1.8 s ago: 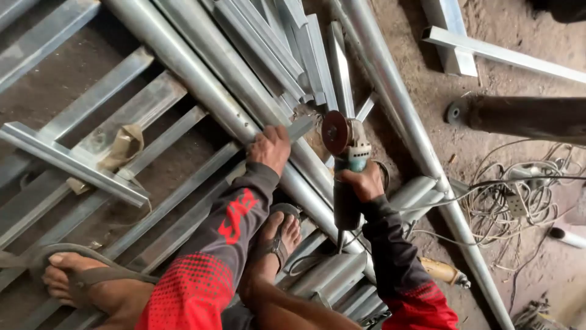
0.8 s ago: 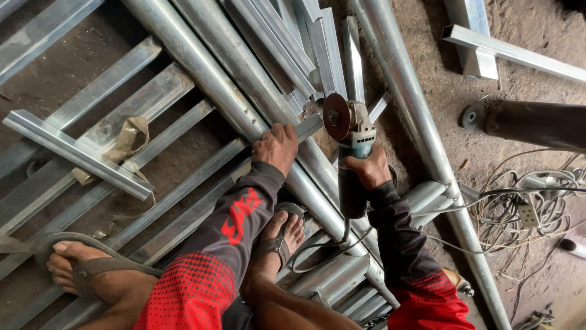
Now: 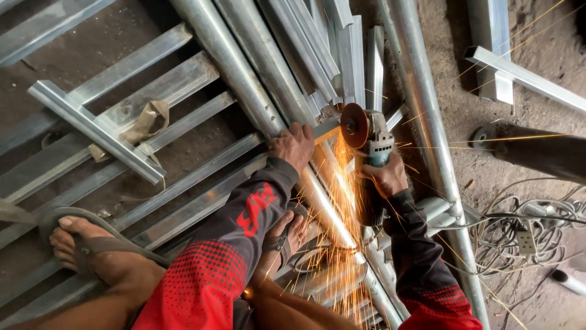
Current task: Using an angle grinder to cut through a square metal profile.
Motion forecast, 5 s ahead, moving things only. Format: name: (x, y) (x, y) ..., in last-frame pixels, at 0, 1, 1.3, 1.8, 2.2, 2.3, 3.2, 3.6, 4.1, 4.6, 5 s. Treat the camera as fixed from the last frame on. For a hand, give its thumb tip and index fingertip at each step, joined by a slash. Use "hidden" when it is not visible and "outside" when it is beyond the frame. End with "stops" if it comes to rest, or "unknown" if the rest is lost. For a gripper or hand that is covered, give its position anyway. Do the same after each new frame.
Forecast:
angle grinder: (376, 158) (376, 159) (377, 164) (371, 197) (366, 198) (366, 198) (362, 195) (363, 194) (368, 194) (367, 218) (365, 218)
short square metal profile: (298, 145) (295, 145) (294, 146) (290, 140) (288, 137) (288, 137) (286, 138) (287, 136) (290, 139) (276, 131) (270, 140)
left hand: (295, 130)/(301, 140) (294, 134)/(301, 141) (296, 132)/(302, 141) (312, 149)/(312, 141) (310, 149)/(312, 139) (311, 149)/(312, 137) (310, 150)/(312, 138) (310, 149)/(311, 139) (311, 148)/(314, 141) (277, 118)/(259, 116) (260, 128)/(268, 114)
right hand: (348, 165)/(362, 161) (353, 167)/(366, 163) (355, 174)/(370, 170) (345, 203)/(360, 201) (344, 203)/(357, 201) (341, 199)/(356, 195) (346, 203)/(363, 193) (355, 205)/(367, 199) (346, 198)/(360, 197) (349, 220)/(358, 217) (354, 221)/(357, 218)

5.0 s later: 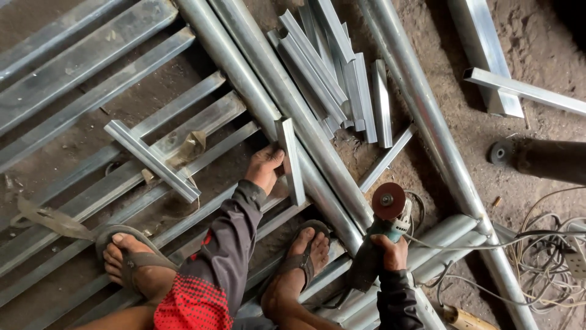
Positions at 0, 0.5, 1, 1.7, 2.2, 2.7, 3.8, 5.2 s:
angle grinder: (386, 234) (384, 233) (385, 232) (384, 213) (385, 212) (385, 209) (391, 223) (387, 184)
short square metal profile: (291, 161) (308, 161) (321, 160) (310, 157) (309, 157) (309, 157) (308, 160) (319, 172)
left hand: (282, 151)/(288, 140) (327, 168)/(330, 160) (330, 142)/(326, 162) (331, 154)/(330, 156) (333, 152)/(329, 156) (330, 154)/(329, 156) (322, 160)/(320, 155) (331, 163)/(321, 165)
right hand: (376, 237)/(379, 235) (368, 239)/(377, 237) (367, 236)/(378, 235) (362, 219)/(376, 217) (366, 220)/(379, 217) (369, 217)/(379, 212) (372, 227)/(385, 224) (368, 193)/(380, 191)

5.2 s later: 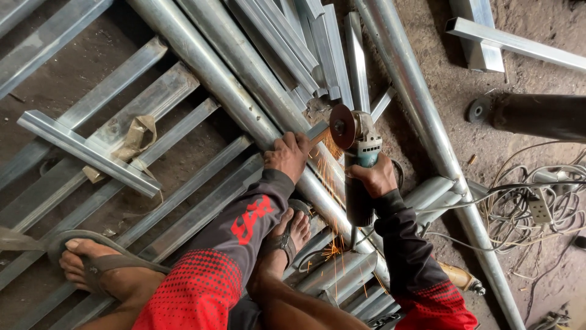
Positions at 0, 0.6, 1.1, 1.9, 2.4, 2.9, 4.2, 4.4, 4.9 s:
angle grinder: (364, 158) (369, 151) (369, 151) (372, 155) (370, 200) (366, 188) (361, 186) stops
short square metal profile: (291, 149) (291, 152) (289, 152) (293, 151) (279, 144) stops
left hand: (304, 139)/(293, 141) (305, 138)/(293, 146) (296, 139)/(294, 138) (301, 138)/(295, 143) (298, 145)/(304, 140) (299, 145)/(306, 135) (295, 146)/(296, 144) stops
right hand: (345, 169)/(358, 165) (348, 165)/(360, 158) (349, 164)/(363, 159) (349, 171)/(360, 157) (350, 208)/(363, 204) (343, 197)/(358, 192) (342, 193)/(351, 187) stops

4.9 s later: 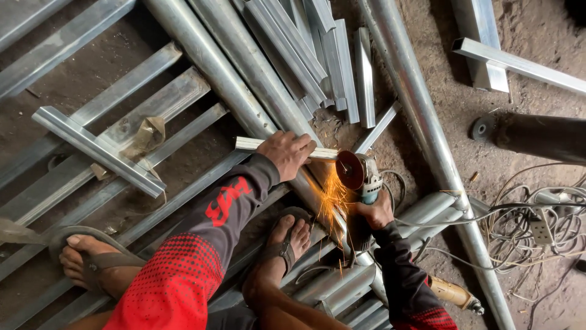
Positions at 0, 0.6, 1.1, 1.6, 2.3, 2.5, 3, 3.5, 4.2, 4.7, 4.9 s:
angle grinder: (366, 196) (366, 194) (366, 193) (368, 192) (371, 200) (372, 220) (370, 230) (369, 200) (372, 186) (375, 181) (374, 180)
short square metal profile: (287, 148) (287, 149) (286, 149) (287, 150) (286, 152) (289, 140) (273, 141) (284, 144) stops
left hand: (308, 155)/(301, 152) (310, 157)/(308, 147) (308, 157)/(307, 148) (309, 158)/(309, 147) (304, 158)/(310, 150) (300, 130)/(288, 115) (302, 161)/(296, 141) (303, 143)/(299, 138) (302, 134)/(298, 141) (304, 134)/(299, 142) (308, 133)/(298, 142)
right hand: (344, 204)/(355, 197) (343, 201)/(357, 197) (349, 200)/(363, 197) (349, 202)/(361, 196) (354, 212)/(366, 204) (354, 228)/(366, 220) (353, 236)/(364, 230) (340, 203)/(361, 197) (348, 194)/(364, 192) (351, 190)/(367, 186) (351, 191)/(366, 186)

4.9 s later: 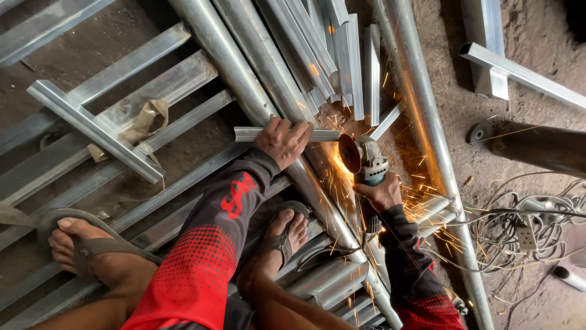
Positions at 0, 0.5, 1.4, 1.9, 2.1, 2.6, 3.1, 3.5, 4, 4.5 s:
angle grinder: (373, 178) (371, 178) (374, 184) (371, 189) (367, 174) (366, 160) stops
short square metal profile: (287, 135) (286, 136) (286, 140) (287, 150) (288, 150) (290, 151) stops
left hand: (311, 126)/(301, 134) (307, 127)/(303, 131) (301, 134)/(305, 134) (299, 145)/(300, 132) (298, 148)/(301, 131) (295, 143)/(300, 130) (309, 142)/(300, 131) (301, 140)/(301, 130) (300, 146)/(302, 130) (299, 141)/(302, 131)
right hand: (349, 188)/(364, 183) (348, 187)/(361, 181) (350, 191)/(365, 186) (345, 193)/(360, 190) (341, 178)/(356, 178) (340, 168)/(353, 166) (343, 168)/(356, 167) (345, 164)/(358, 164) (339, 162)/(357, 164) (346, 170)/(359, 167)

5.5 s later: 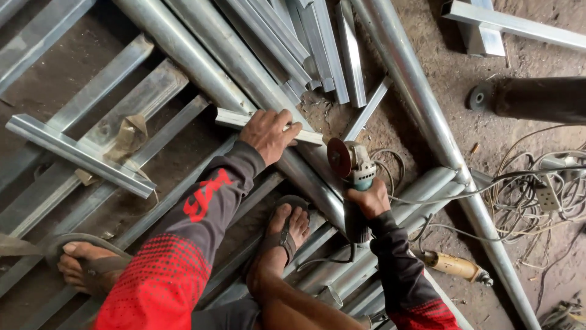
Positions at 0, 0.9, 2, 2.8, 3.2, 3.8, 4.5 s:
angle grinder: (360, 182) (358, 180) (352, 178) (356, 192) (356, 171) (359, 167) (359, 162)
left hand: (296, 133)/(296, 125) (290, 134)/(295, 124) (287, 136)/(294, 125) (295, 118)/(288, 118) (291, 125)/(296, 108) (290, 123)/(295, 114) (287, 122)/(291, 119)
right hand: (340, 191)/(352, 189) (337, 191)/(349, 182) (332, 181)/(347, 181) (336, 199)/(349, 195) (336, 179)/(349, 177) (340, 176)/(354, 174) (339, 173)/(352, 169)

